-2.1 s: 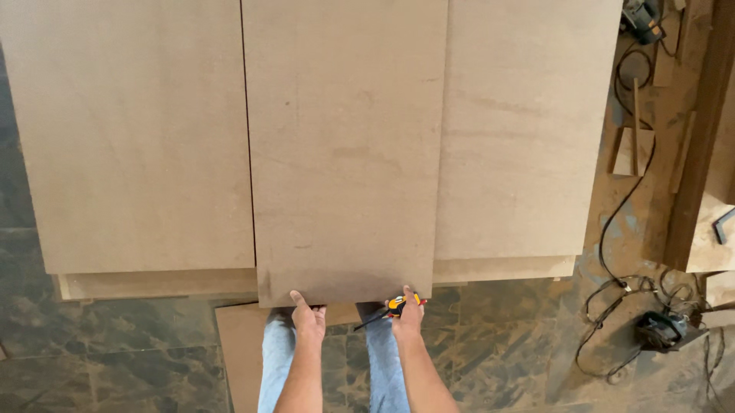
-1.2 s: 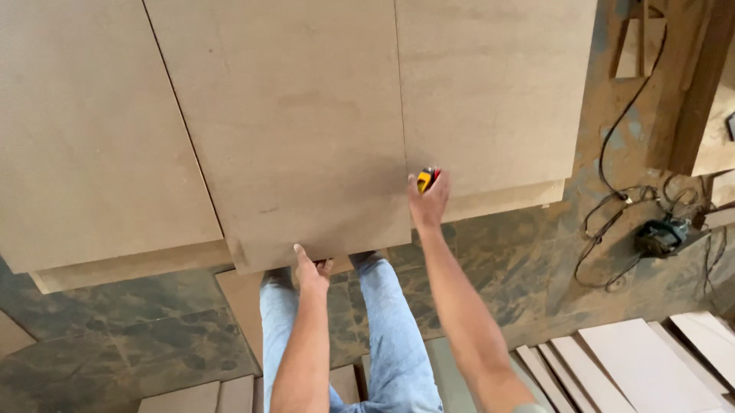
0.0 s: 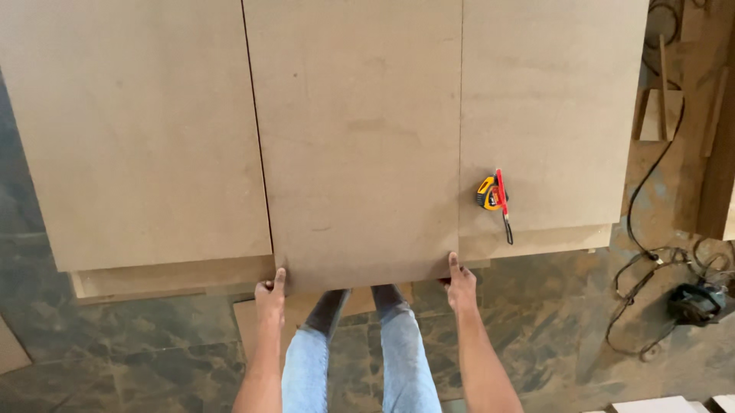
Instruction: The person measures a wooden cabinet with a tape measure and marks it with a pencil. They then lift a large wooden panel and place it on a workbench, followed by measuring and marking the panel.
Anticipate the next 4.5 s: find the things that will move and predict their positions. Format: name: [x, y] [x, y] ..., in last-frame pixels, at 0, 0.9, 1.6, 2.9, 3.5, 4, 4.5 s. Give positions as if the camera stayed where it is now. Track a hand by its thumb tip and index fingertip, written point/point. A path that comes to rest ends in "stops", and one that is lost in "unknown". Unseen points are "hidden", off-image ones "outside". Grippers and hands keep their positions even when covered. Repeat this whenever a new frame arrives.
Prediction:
long wooden panel: [358, 126] [360, 172] [364, 253] [368, 325] [365, 306] [373, 286] [381, 270]
left hand: [283, 267]/[276, 280] [288, 314]/[284, 316] [297, 391]/[292, 385] outside [435, 406]/[438, 391] [430, 387]/[437, 359] [435, 399]/[440, 370]
right hand: [454, 251]/[447, 262] [453, 298]/[445, 303] [450, 376]/[444, 381] outside/[453, 410] [468, 340]/[468, 337] [442, 279]/[443, 277] [446, 292]/[444, 282]

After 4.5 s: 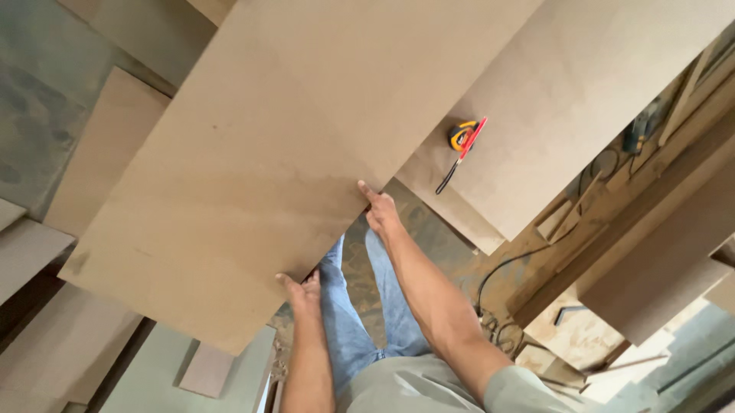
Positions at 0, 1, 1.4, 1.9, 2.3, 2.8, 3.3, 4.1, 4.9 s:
long wooden panel: [316, 126] [328, 133] [279, 139] [200, 77] outside outside [215, 1] outside hidden
left hand: [270, 272]/[291, 258] [247, 347]/[255, 329] [155, 364]/[170, 341] outside/[36, 328] outside outside [80, 281]/[78, 274] outside unknown
right hand: [361, 181]/[360, 180] [349, 243]/[349, 239] [292, 226]/[292, 245] [112, 164]/[152, 198] [33, 119]/[106, 165] outside outside outside unknown

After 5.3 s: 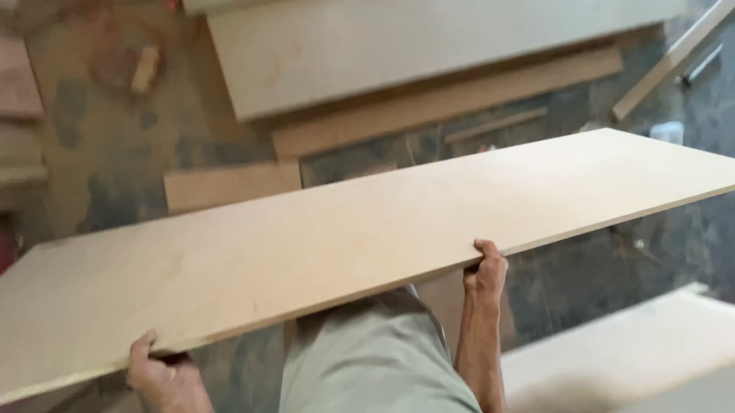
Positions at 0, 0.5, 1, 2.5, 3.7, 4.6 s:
long wooden panel: [350, 239] [350, 27] outside outside outside outside
left hand: [147, 340]/[146, 332] outside outside outside outside outside
right hand: [481, 247]/[478, 246] outside outside outside outside outside

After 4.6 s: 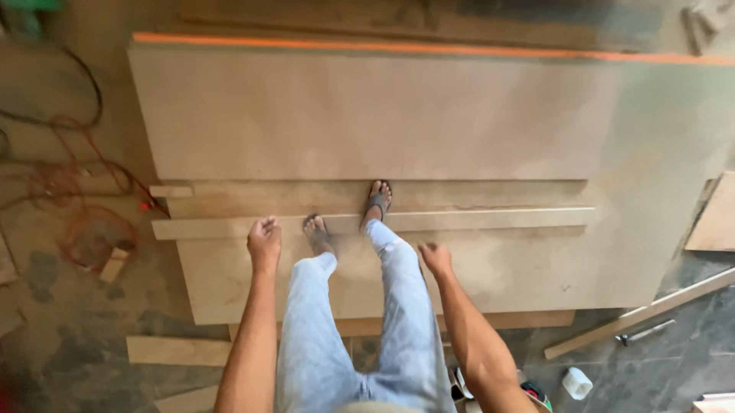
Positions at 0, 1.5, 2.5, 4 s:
left hand: [275, 218]/[273, 217] outside outside outside
right hand: [415, 239]/[422, 238] outside outside outside

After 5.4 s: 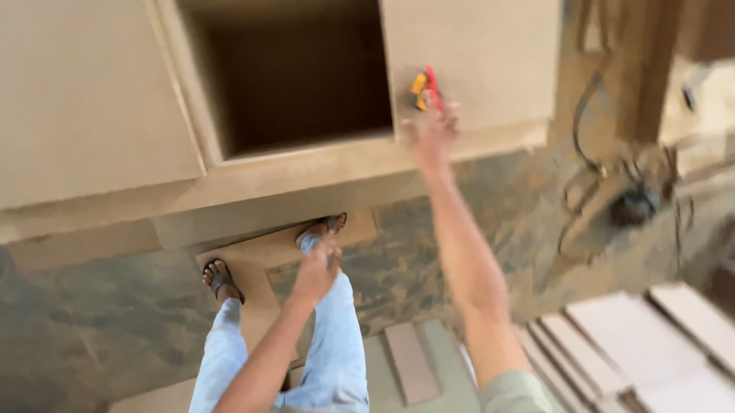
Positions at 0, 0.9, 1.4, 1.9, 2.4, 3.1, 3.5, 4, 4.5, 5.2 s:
yellow and black tape measure: [423, 91] [289, 233] [69, 392] outside outside hidden hidden hidden hidden hidden
red pencil: [434, 88] [298, 234] [58, 399] outside outside hidden hidden hidden hidden hidden
left hand: [337, 255]/[330, 233] [273, 270]/[271, 258] [60, 372]/[73, 360] outside outside unknown
right hand: [405, 121]/[432, 93] [292, 250]/[296, 215] [84, 395]/[36, 381] outside outside unknown

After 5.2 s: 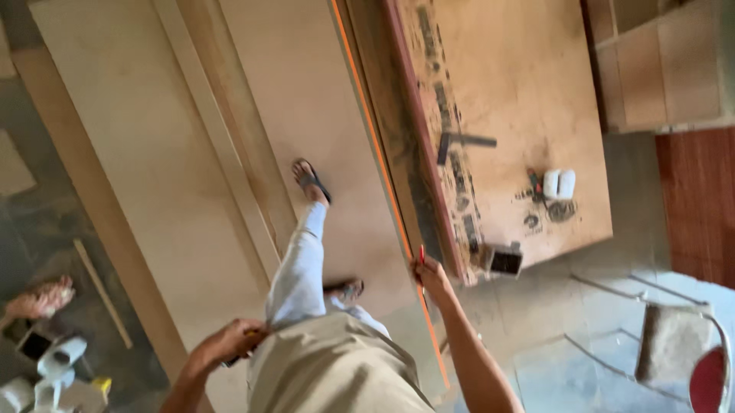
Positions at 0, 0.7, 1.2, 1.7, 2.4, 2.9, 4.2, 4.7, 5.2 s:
yellow and black tape measure: [245, 342] outside outside outside outside outside outside stops
red pencil: [421, 255] outside outside outside outside outside outside stops
left hand: [266, 333]/[264, 343] outside outside outside outside outside outside stops
right hand: [414, 262]/[409, 261] outside outside outside outside outside outside outside outside

